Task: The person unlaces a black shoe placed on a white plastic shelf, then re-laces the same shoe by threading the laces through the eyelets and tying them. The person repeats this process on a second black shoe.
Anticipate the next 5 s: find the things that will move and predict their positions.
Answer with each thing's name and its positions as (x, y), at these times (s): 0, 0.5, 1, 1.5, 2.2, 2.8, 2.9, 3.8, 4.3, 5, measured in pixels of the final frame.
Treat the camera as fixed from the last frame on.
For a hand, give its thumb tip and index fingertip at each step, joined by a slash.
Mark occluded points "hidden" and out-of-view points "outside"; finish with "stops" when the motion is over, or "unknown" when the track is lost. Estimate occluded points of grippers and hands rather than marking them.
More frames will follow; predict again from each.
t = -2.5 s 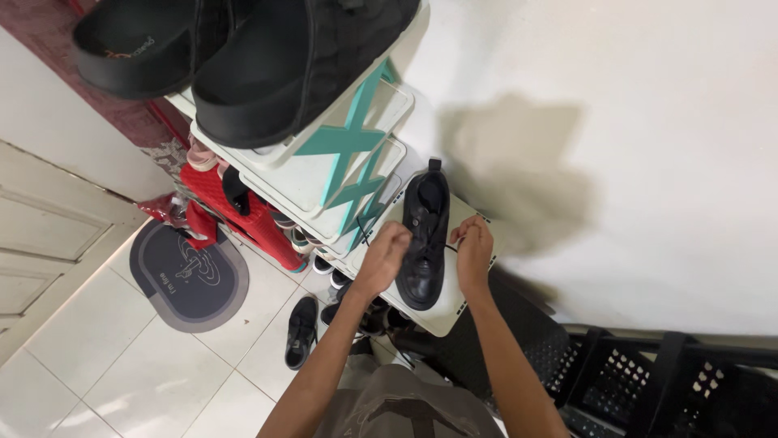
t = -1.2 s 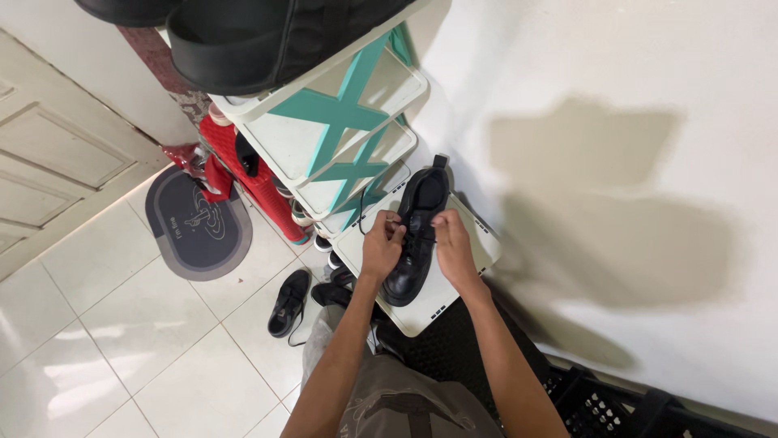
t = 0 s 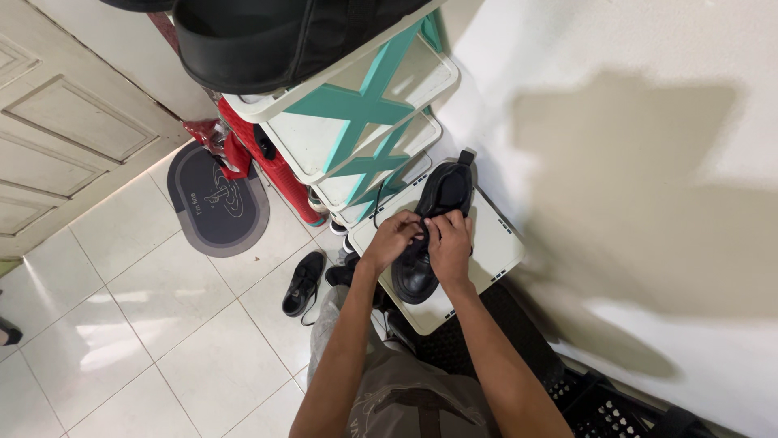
black leather shoe: (432, 231) (432, 230) (432, 230) (432, 232) (435, 248) (435, 248) (435, 248) (435, 248) (442, 243) (441, 233)
black shoelace: (422, 229) (419, 224) (405, 221) (419, 224) (422, 230) (419, 251) (422, 254) (429, 252) (443, 239) (443, 236)
left hand: (418, 227)/(421, 224) (415, 217)/(413, 220) (363, 217)/(355, 210) (410, 212)/(408, 208) (395, 241)/(383, 220) (423, 245)/(422, 246) (423, 246)/(425, 245) (416, 253)/(416, 250) (427, 231)/(434, 219) (441, 241)/(446, 234)
right hand: (428, 221)/(431, 223) (422, 236)/(433, 207) (435, 231)/(440, 203) (429, 231)/(435, 213) (480, 242)/(470, 238) (421, 264)/(410, 265) (423, 264)/(415, 268) (452, 269)/(446, 273) (466, 234)/(459, 265) (452, 230)/(445, 255)

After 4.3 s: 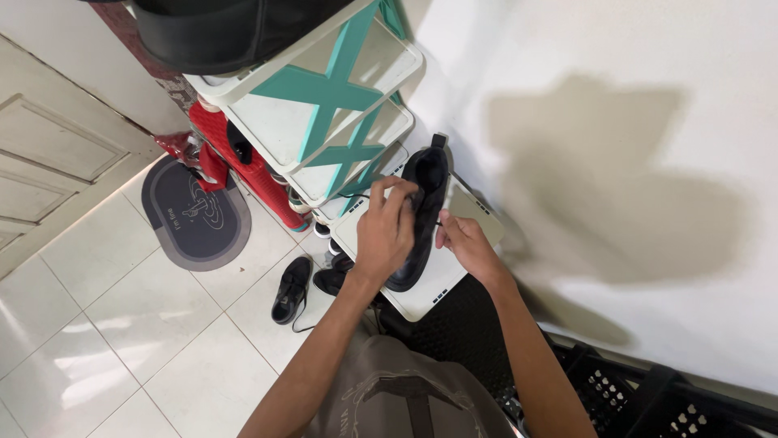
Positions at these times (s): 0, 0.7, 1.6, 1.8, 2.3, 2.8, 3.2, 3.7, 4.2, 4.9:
black shoelace: (422, 218) (422, 214) (429, 207) (431, 208) (433, 206) (433, 202) (424, 208) (429, 217) (414, 207) (411, 209)
left hand: (404, 208)/(410, 196) (419, 218)/(424, 211) (423, 200)/(425, 199) (425, 212)/(425, 209) (427, 216)/(434, 208) (427, 220)/(430, 218) (400, 201)/(409, 204) (422, 241)/(395, 202) (400, 219)/(396, 201) (372, 187)/(370, 186)
right hand: (445, 212)/(441, 245) (431, 209)/(427, 235) (443, 208)/(443, 193) (442, 209)/(442, 197) (439, 206)/(438, 192) (441, 202)/(438, 186) (438, 212)/(437, 209) (453, 232)/(454, 230) (448, 235)/(465, 209) (462, 220)/(466, 227)

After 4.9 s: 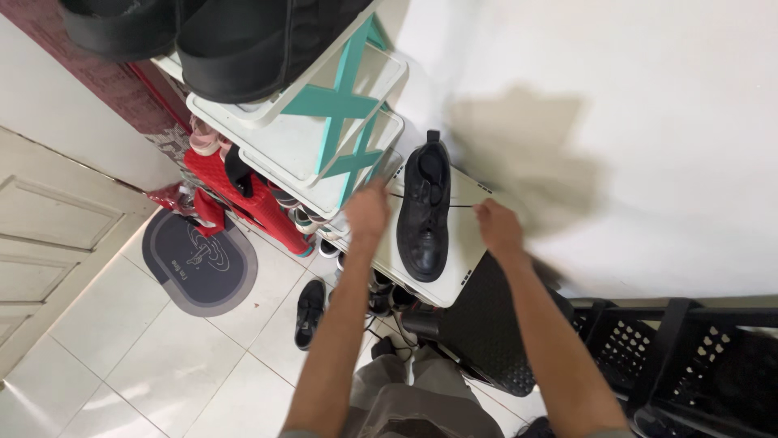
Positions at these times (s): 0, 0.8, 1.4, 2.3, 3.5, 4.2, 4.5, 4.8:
black leather shoe: (424, 212) (428, 207) (444, 202) (437, 205) (422, 211) (425, 204) stops
black shoelace: (425, 203) (439, 211) (461, 210) (435, 191) (418, 200) (408, 200) (396, 194) (420, 189)
left hand: (386, 190)/(384, 190) (456, 226)/(441, 207) (467, 228)/(474, 218) (443, 196)/(427, 186) (415, 204)/(413, 199) (394, 199)/(397, 197) (361, 204)/(355, 186) (421, 195)/(421, 186)
right hand: (475, 203)/(480, 210) (459, 209)/(462, 212) (482, 240)/(476, 211) (449, 174)/(446, 163) (425, 198)/(428, 194) (425, 208)/(421, 181) (431, 207)/(428, 178) (431, 208)/(431, 179)

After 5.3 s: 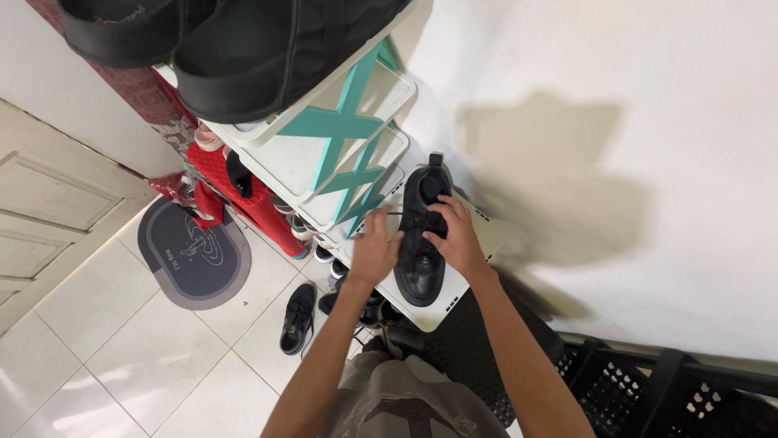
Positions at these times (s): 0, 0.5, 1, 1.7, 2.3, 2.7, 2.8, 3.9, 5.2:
black shoelace: (405, 218) (405, 240) (418, 233) (417, 232) (425, 233) (427, 237) (433, 235) (438, 214) (438, 225)
left hand: (399, 234)/(388, 213) (395, 240)/(394, 244) (399, 248)/(390, 250) (400, 223)/(412, 228) (417, 223)/(403, 223) (402, 236)/(410, 233) (416, 235)/(423, 233) (451, 249)/(443, 221) (453, 236)/(445, 229)
right hand: (426, 237)/(430, 209) (424, 231)/(410, 242) (422, 248)/(422, 250) (447, 231)/(418, 233) (424, 250)/(418, 244) (440, 250)/(433, 244) (445, 245)/(441, 236) (445, 203)/(436, 196) (449, 217)/(440, 212)

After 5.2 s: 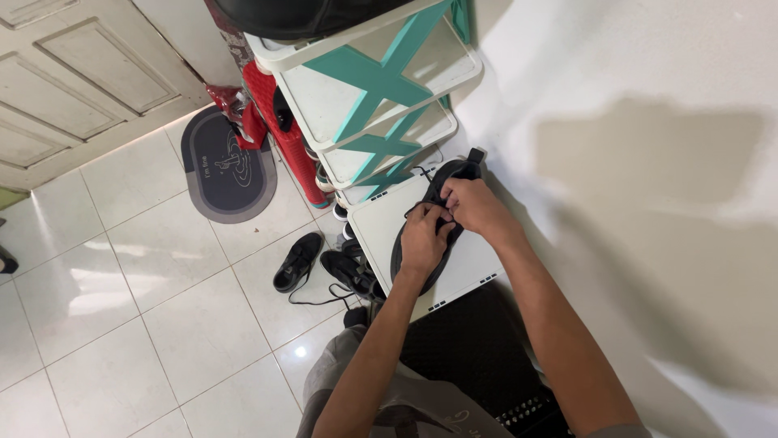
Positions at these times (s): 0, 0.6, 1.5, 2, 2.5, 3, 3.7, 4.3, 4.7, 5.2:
black shoelace: (441, 211) (445, 213) (440, 220) (451, 219) (476, 219) (444, 219) (441, 215) (441, 219) (443, 212) (434, 198)
left hand: (452, 226)/(446, 216) (450, 227)/(445, 218) (402, 224)/(403, 225) (420, 218)/(439, 194) (419, 200)/(424, 200) (428, 225)/(429, 209) (389, 195)/(380, 197) (445, 221)/(438, 219) (432, 213)/(439, 213) (432, 195)/(443, 192)
right hand: (455, 206)/(448, 198) (460, 212)/(455, 214) (467, 222)/(470, 223) (466, 230)/(468, 232) (522, 240)/(517, 234) (445, 230)/(464, 208) (499, 231)/(502, 244) (440, 221)/(434, 221) (459, 207)/(438, 218) (437, 205)/(417, 223)

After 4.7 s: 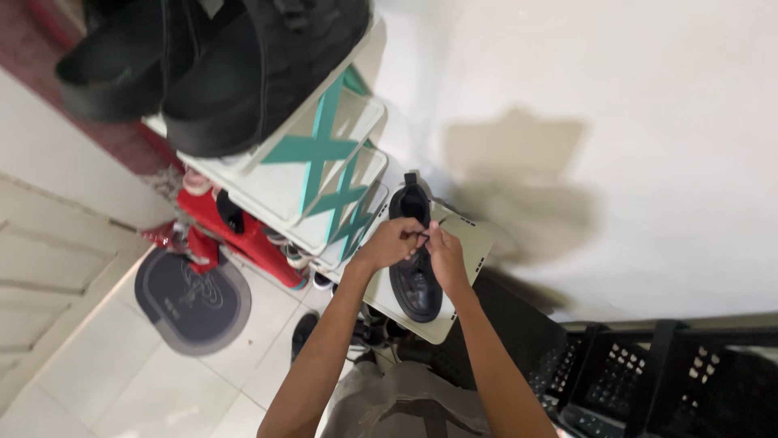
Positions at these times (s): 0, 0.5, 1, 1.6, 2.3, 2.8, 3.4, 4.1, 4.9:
left hand: (413, 239)/(419, 236) (407, 224)/(414, 218) (361, 222)/(367, 208) (402, 238)/(404, 225) (404, 231)/(395, 238) (402, 216)/(414, 221) (414, 225)/(413, 218) (422, 227)/(409, 221) (420, 224)/(419, 230)
right hand: (433, 224)/(420, 241) (415, 230)/(406, 253) (468, 233)/(468, 233) (412, 245)/(424, 234) (428, 234)/(433, 247) (440, 212)/(432, 219) (427, 217)/(425, 213) (423, 222)/(420, 218) (428, 237)/(425, 230)

